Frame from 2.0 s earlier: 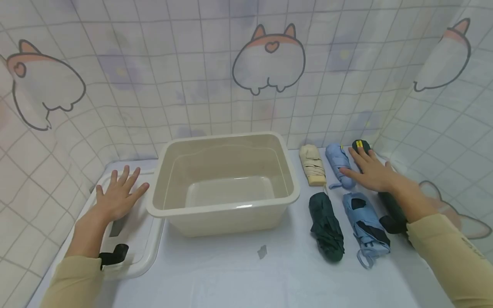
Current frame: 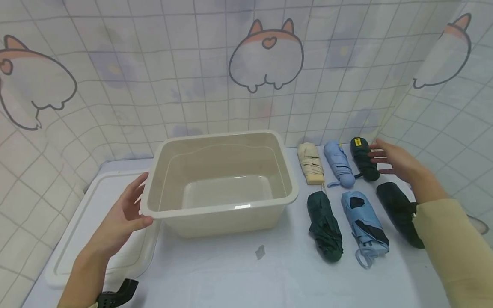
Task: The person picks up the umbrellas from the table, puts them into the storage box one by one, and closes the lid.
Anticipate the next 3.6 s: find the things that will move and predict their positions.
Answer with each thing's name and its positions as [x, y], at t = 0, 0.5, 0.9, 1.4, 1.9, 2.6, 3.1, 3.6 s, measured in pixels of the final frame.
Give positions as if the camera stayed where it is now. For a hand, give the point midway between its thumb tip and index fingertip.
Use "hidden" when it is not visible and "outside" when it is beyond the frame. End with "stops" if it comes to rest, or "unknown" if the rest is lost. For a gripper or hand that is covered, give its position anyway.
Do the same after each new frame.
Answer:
dark green folded umbrella with yellow label: [364, 159] [364, 159] [364, 159] [364, 159] [364, 159] [366, 153] [363, 146] [345, 135]
right hand: [367, 144] [376, 142] [374, 146] [366, 154] [363, 160] [366, 153] [360, 145] [345, 135]

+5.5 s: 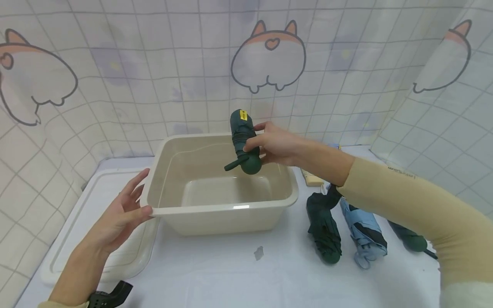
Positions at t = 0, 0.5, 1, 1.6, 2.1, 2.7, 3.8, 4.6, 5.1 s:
dark green folded umbrella with yellow label: [245, 141] [218, 149] [199, 154] [186, 163] [189, 173] [196, 193] stops
right hand: [248, 139] [221, 146] [199, 154] [186, 164] [189, 171] [191, 163] [259, 135] [320, 138] [340, 143]

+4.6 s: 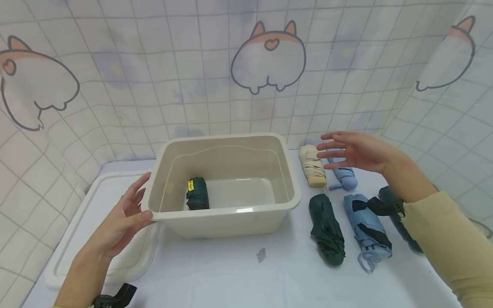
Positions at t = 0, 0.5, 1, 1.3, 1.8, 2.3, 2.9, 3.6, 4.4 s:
right hand: [321, 139] [342, 143] [350, 145] [351, 148] [348, 150] [345, 154] [340, 160] [341, 162] [346, 156]

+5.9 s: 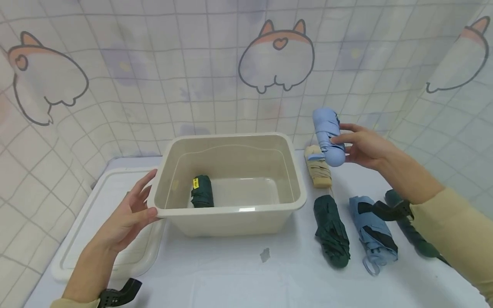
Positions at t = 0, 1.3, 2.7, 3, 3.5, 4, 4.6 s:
light blue rolled umbrella: [329, 137] [258, 143] [223, 163] [217, 175] [261, 188] stops
right hand: [328, 132] [261, 139] [225, 157] [226, 157] [236, 150] [260, 141] [290, 133]

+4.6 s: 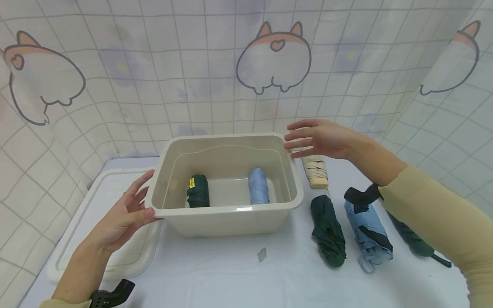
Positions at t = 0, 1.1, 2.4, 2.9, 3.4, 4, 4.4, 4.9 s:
cream folded umbrella: [315, 168] [315, 168] [315, 168] [315, 168] [311, 166] [312, 166] [319, 164] [322, 156]
right hand: [287, 134] [327, 151] [321, 157] [316, 158] [312, 163] [314, 162] [321, 160] [323, 152]

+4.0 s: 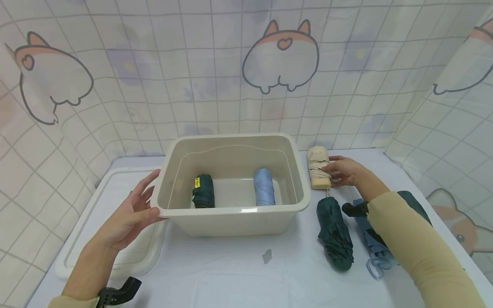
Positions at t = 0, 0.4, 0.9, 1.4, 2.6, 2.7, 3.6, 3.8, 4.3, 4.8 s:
cream folded umbrella: [319, 167] [326, 165] [329, 157] [324, 142] [275, 139] [270, 142] [248, 164] [250, 168] [222, 196] [222, 196]
right hand: [321, 162] [328, 161] [330, 153] [326, 138] [280, 134] [275, 136] [250, 161] [254, 161] [265, 156] [278, 148]

